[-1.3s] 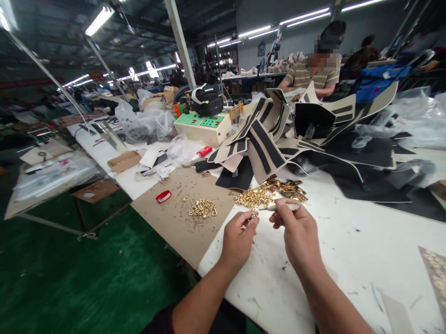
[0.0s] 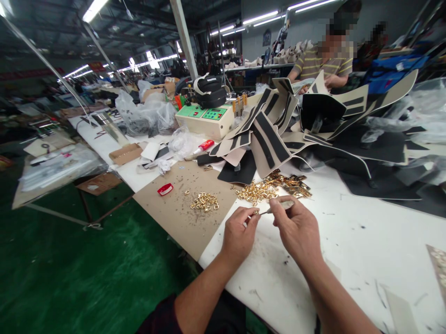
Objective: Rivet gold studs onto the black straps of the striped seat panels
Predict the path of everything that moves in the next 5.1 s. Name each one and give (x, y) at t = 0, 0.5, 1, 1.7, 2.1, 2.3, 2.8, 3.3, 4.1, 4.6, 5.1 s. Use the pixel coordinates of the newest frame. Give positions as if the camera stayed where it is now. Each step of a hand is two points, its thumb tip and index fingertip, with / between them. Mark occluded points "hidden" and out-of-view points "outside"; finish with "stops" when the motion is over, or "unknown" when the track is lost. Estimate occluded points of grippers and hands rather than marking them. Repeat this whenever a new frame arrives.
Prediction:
small screwdriver with pale handle: (279, 206) (306, 196) (305, 195) (304, 196) (292, 196) (283, 199) (277, 202) (276, 202) (276, 202) (293, 197) (321, 191)
small gold metal fitting: hidden hidden hidden hidden (261, 210) (260, 210) (259, 213) (259, 213) (260, 212) (247, 210) hidden
left hand: (259, 215)/(263, 210) (211, 203)/(210, 195) (255, 203)/(260, 206) (262, 208)/(263, 209) (261, 214)/(263, 212) (262, 213)/(264, 211) (263, 214)/(265, 212) (263, 215)/(266, 213) (263, 214)/(265, 213) (246, 213)/(250, 211) (249, 208)/(252, 203)
right hand: (271, 198)/(272, 208) (304, 186)/(299, 195) (303, 186)/(298, 194) (298, 187)/(296, 195) (284, 192)/(283, 191) (274, 197)/(275, 196) (268, 198)/(275, 208) (267, 199)/(275, 208) (267, 199)/(276, 210) (291, 189)/(290, 204) (320, 183)/(312, 192)

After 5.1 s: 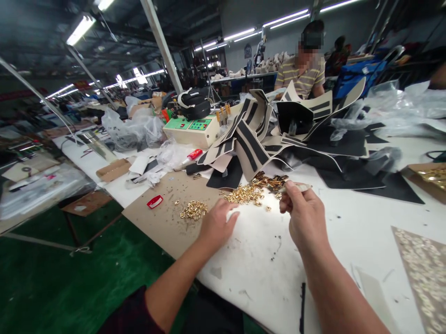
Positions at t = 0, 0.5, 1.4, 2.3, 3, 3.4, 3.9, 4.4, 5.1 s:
small screwdriver with pale handle: (291, 189) (284, 191) (259, 204) (257, 205) (277, 196) (284, 192) (284, 191) (264, 201) (259, 205)
small gold metal fitting: (268, 209) (266, 208) (235, 213) (235, 214) (183, 209) hidden hidden hidden hidden
small gold metal fitting: hidden hidden hidden hidden hidden hidden (257, 206) (248, 218) (247, 219)
left hand: (235, 212)/(237, 207) (266, 210)/(268, 215) (245, 215)/(244, 214) (245, 216)/(244, 215) (189, 208)/(187, 204) (248, 208)/(250, 202) (259, 209)/(259, 209) (250, 220)/(247, 219) (249, 220)/(247, 220)
right hand: (288, 182)/(285, 191) (283, 183)/(283, 193) (249, 200)/(255, 207) (247, 201)/(253, 208) (269, 188)/(270, 199) (279, 184)/(278, 196) (279, 183)/(277, 192) (255, 196)/(259, 205) (250, 201)/(256, 208)

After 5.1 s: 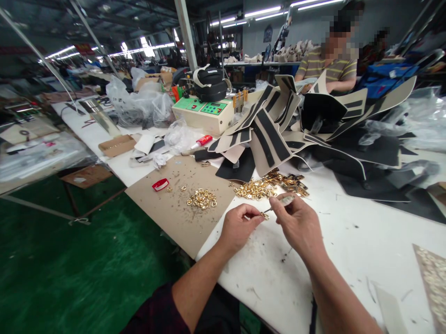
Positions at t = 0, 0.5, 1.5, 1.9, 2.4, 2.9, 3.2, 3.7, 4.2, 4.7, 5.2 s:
small screwdriver with pale handle: (280, 203) (279, 204) (298, 198) (302, 197) (299, 198) (283, 202) (277, 204) (276, 205) (282, 202) (297, 199) (296, 197)
small gold metal fitting: (262, 215) (262, 215) (199, 197) hidden hidden hidden hidden hidden hidden hidden hidden
small gold metal fitting: hidden hidden (274, 218) (272, 219) (270, 220) (261, 214) (259, 215) (259, 216) (259, 216) (206, 200) hidden
left hand: (264, 217)/(261, 216) (265, 217)/(261, 217) (203, 198)/(202, 195) (267, 216)/(260, 214) (268, 218)/(266, 219) (262, 217)/(261, 212) (263, 219)/(258, 200) (263, 220)/(258, 199) (260, 219)/(256, 199) (210, 199)/(211, 192) (239, 194)/(240, 197)
right hand: (271, 198)/(275, 206) (268, 199)/(273, 208) (290, 189)/(288, 199) (293, 190)/(291, 201) (290, 192)/(290, 203) (274, 195)/(276, 204) (268, 199)/(272, 206) (267, 200)/(272, 208) (273, 197)/(277, 206) (288, 190)/(288, 201) (289, 190)/(288, 200)

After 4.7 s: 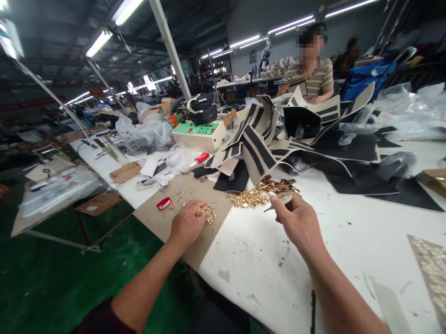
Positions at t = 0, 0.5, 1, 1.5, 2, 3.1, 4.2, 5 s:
small screwdriver with pale handle: (280, 202) (279, 201) (274, 203) (268, 206) (268, 206) (274, 203) (269, 207) (258, 214)
small gold metal fitting: hidden (235, 203) (251, 218) (252, 219) (253, 219) (214, 200) hidden hidden
left hand: (208, 212)/(209, 205) (235, 204)/(237, 207) (253, 217)/(251, 218) (254, 220)/(253, 220) (255, 220)/(253, 221) (218, 201)/(216, 199) (246, 226)/(247, 223) (249, 229)/(248, 229)
right hand: (271, 195)/(274, 205) (272, 195)/(274, 205) (266, 197)/(269, 205) (260, 201)/(264, 209) (259, 202)/(264, 210) (266, 196)/(269, 207) (261, 201)/(264, 210) (250, 212)/(256, 217)

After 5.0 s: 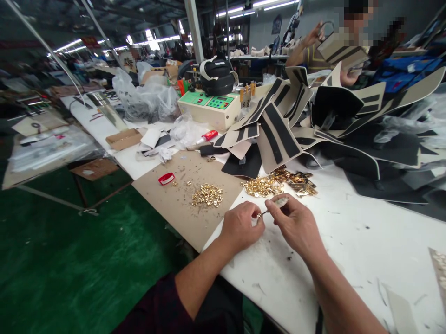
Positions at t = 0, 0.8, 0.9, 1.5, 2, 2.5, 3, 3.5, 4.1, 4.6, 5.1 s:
small screwdriver with pale handle: (275, 205) (278, 204) (282, 203) (293, 196) (303, 192) (305, 192) (298, 194) (292, 195) (289, 197) stops
small gold metal fitting: hidden hidden hidden hidden hidden hidden (247, 199) (256, 200) (265, 201) stops
left hand: (258, 218)/(257, 218) (258, 217)/(259, 218) (253, 216)/(254, 218) (229, 188)/(230, 185) (243, 186)/(243, 186) (241, 195)/(243, 196) (249, 202)/(245, 201) (258, 204)/(256, 200) (271, 205)/(262, 199) stops
right hand: (267, 201)/(271, 208) (271, 198)/(273, 206) (276, 195)/(276, 205) (292, 188)/(288, 201) (298, 184)/(292, 193) (300, 185)/(295, 195) (294, 186)/(291, 195) (288, 188)/(284, 198) (286, 190)/(280, 196) (286, 191)/(280, 200) (285, 191)/(280, 201)

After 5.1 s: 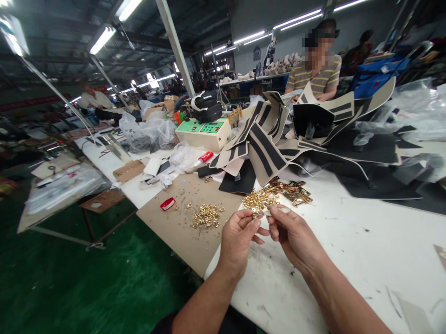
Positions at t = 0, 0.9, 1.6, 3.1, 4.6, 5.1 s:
small screwdriver with pale handle: (276, 211) (287, 207) (292, 204) (269, 218) (286, 206) hidden
small gold metal fitting: (256, 215) (205, 210) hidden hidden hidden hidden
left hand: (262, 218)/(252, 214) (209, 210)/(204, 206) (252, 213)/(253, 215) (257, 219)/(254, 218) (248, 212)/(254, 208) (252, 216)/(254, 218)
right hand: (272, 205)/(271, 215) (282, 200)/(280, 206) (285, 197)/(283, 203) (264, 212)/(268, 221) (282, 203)/(283, 202) unknown

